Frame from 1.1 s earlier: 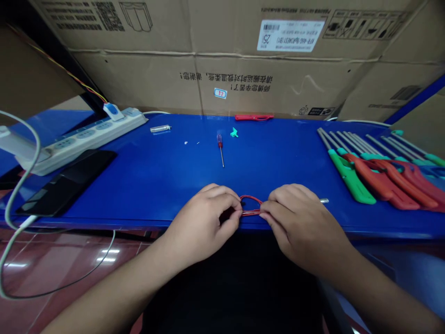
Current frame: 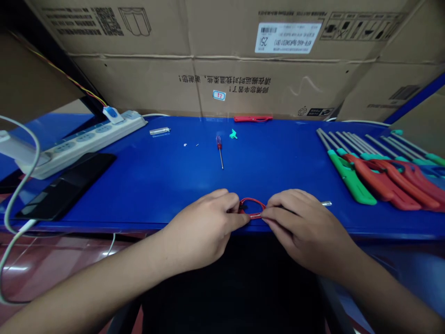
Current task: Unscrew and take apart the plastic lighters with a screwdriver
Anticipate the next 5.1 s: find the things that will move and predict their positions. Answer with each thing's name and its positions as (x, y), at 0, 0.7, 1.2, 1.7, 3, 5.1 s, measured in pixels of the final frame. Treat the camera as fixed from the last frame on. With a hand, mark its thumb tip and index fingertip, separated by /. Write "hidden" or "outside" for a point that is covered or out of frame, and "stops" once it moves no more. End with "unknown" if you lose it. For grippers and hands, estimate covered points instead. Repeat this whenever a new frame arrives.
opened red lighter with metal nozzle: (254, 211) (255, 211) (253, 212) (252, 215) (243, 211) (248, 208)
left hand: (233, 220)/(250, 224) (236, 216)/(250, 220) (230, 220)/(245, 221) (224, 227)/(242, 226) (228, 220)/(244, 205) (171, 133)/(166, 132)
right hand: (268, 217)/(261, 218) (269, 219)/(258, 218) (269, 219)/(258, 219) (267, 221)/(259, 223) (247, 225)/(239, 223) (214, 151)/(214, 154)

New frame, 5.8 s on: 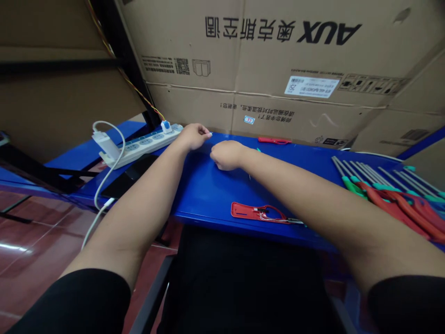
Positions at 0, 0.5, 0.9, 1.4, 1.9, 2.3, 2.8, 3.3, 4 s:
clear lighter fuel tank: (206, 135) (264, 163) (270, 156) (260, 149) (248, 145) (253, 155) (262, 151) (259, 147) (265, 150)
tiny white lighter part: (247, 157) (273, 159) (274, 152) (264, 166) (265, 161) (266, 157) (267, 151) (268, 150) (270, 148)
left hand: (211, 137)/(209, 137) (272, 166)/(271, 163) (278, 161)/(274, 155) (271, 151)/(262, 148) (252, 148)/(249, 146) (260, 158)/(258, 156) (268, 154)/(265, 153) (268, 148)/(263, 148) (274, 154)/(265, 149)
right hand: (220, 162)/(220, 163) (278, 160)/(277, 159) (278, 155)/(275, 152) (274, 154)/(270, 155) (270, 169)/(266, 171) (270, 165)/(267, 167) (267, 154)/(262, 153) (273, 154)/(270, 154) (273, 150)/(269, 152)

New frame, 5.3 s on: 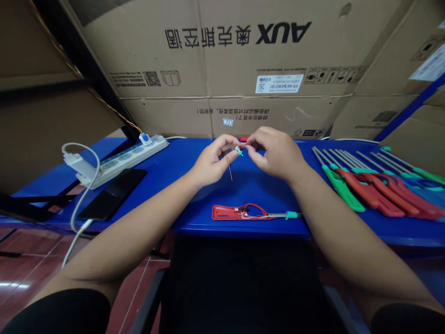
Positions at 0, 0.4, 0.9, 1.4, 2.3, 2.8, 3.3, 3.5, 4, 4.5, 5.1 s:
clear lighter fuel tank: (234, 151) (226, 144) (231, 150) (233, 152) (232, 154) (221, 206) (225, 216) (228, 215) (232, 215) stops
tiny white lighter part: hidden hidden hidden hidden (238, 153) (226, 204) hidden hidden hidden hidden hidden
left hand: (241, 155)/(240, 148) (234, 146)/(231, 143) (239, 153)/(235, 148) (238, 152)/(241, 148) (235, 155)/(242, 153) (222, 207)/(231, 200) (227, 218)/(233, 211) (229, 218)/(235, 210) (233, 218)/(238, 210) stops
right hand: (249, 149)/(246, 148) (247, 144)/(244, 147) (249, 149)/(248, 151) (249, 144)/(249, 148) (243, 151)/(241, 154) (248, 208)/(246, 207) (245, 216)/(244, 220) stops

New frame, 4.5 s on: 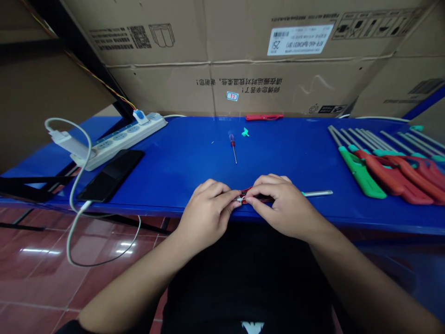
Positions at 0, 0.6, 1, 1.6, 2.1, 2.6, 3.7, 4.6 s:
opened red lighter with metal nozzle: (259, 198) (259, 198) (259, 198) (258, 198) (254, 193) stops
clear lighter fuel tank: (236, 199) (238, 199) (238, 200) (239, 200) (232, 196) (224, 189) (223, 193) (222, 192)
green plastic trigger: (245, 132) (245, 132) (245, 132) (245, 132) (245, 132) (246, 135) (258, 147) (259, 147)
left hand: (239, 202)/(243, 193) (239, 201)/(244, 192) (239, 201)/(243, 192) (240, 201)/(245, 195) (234, 199)/(239, 190) (229, 195)/(234, 185) (228, 192)/(231, 189) (229, 195)/(230, 192)
right hand: (249, 198)/(246, 202) (249, 198)/(247, 204) (249, 198)/(248, 204) (249, 199)/(249, 205) (256, 178)/(253, 177) (251, 136)/(245, 137) (266, 159)/(263, 156) (263, 151)/(259, 145)

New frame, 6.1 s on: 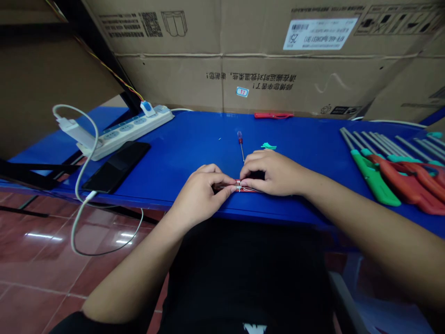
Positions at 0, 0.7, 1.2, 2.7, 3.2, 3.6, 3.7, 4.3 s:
opened red lighter with metal nozzle: (253, 187) (261, 185) (263, 189) stops
green plastic trigger: (268, 146) (269, 145) (260, 180) (257, 187) (257, 188) (255, 187) (253, 187) (257, 187)
left hand: (235, 188)/(238, 185) (237, 183)/(238, 177) (246, 186)/(252, 185) (248, 194)/(256, 193) (248, 196)/(256, 191) (246, 197)/(251, 187) (246, 196)/(248, 180) (248, 195)/(254, 192)
right hand: (241, 185)/(242, 184) (272, 150)/(271, 148) (270, 184)/(268, 189) (263, 193)/(259, 200) (258, 195)/(259, 199) (262, 193)/(259, 197) (261, 192)/(257, 197) (258, 193)/(258, 194)

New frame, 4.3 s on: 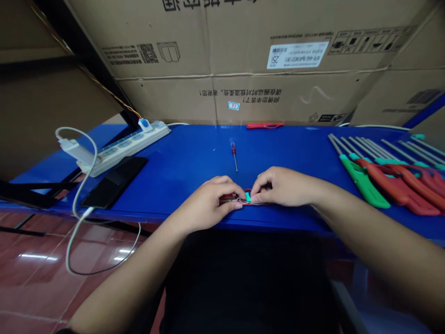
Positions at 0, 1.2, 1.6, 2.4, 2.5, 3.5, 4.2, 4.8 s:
opened red lighter with metal nozzle: (253, 199) (255, 199) (255, 199) (253, 196) (253, 199) (260, 200) (265, 199) (266, 198)
left hand: (241, 205)/(246, 202) (241, 203)/(248, 205) (242, 203)/(245, 207) (240, 204)/(246, 206) (241, 204)/(246, 207) (243, 204)/(260, 199) (258, 200)/(264, 201) (258, 198)/(262, 202)
right hand: (251, 202)/(251, 203) (263, 213)/(257, 205) (263, 211)/(258, 206) (255, 208)/(252, 211) (260, 206)/(256, 207) (276, 202)/(264, 201) (277, 201)/(266, 201) (278, 200)/(267, 198)

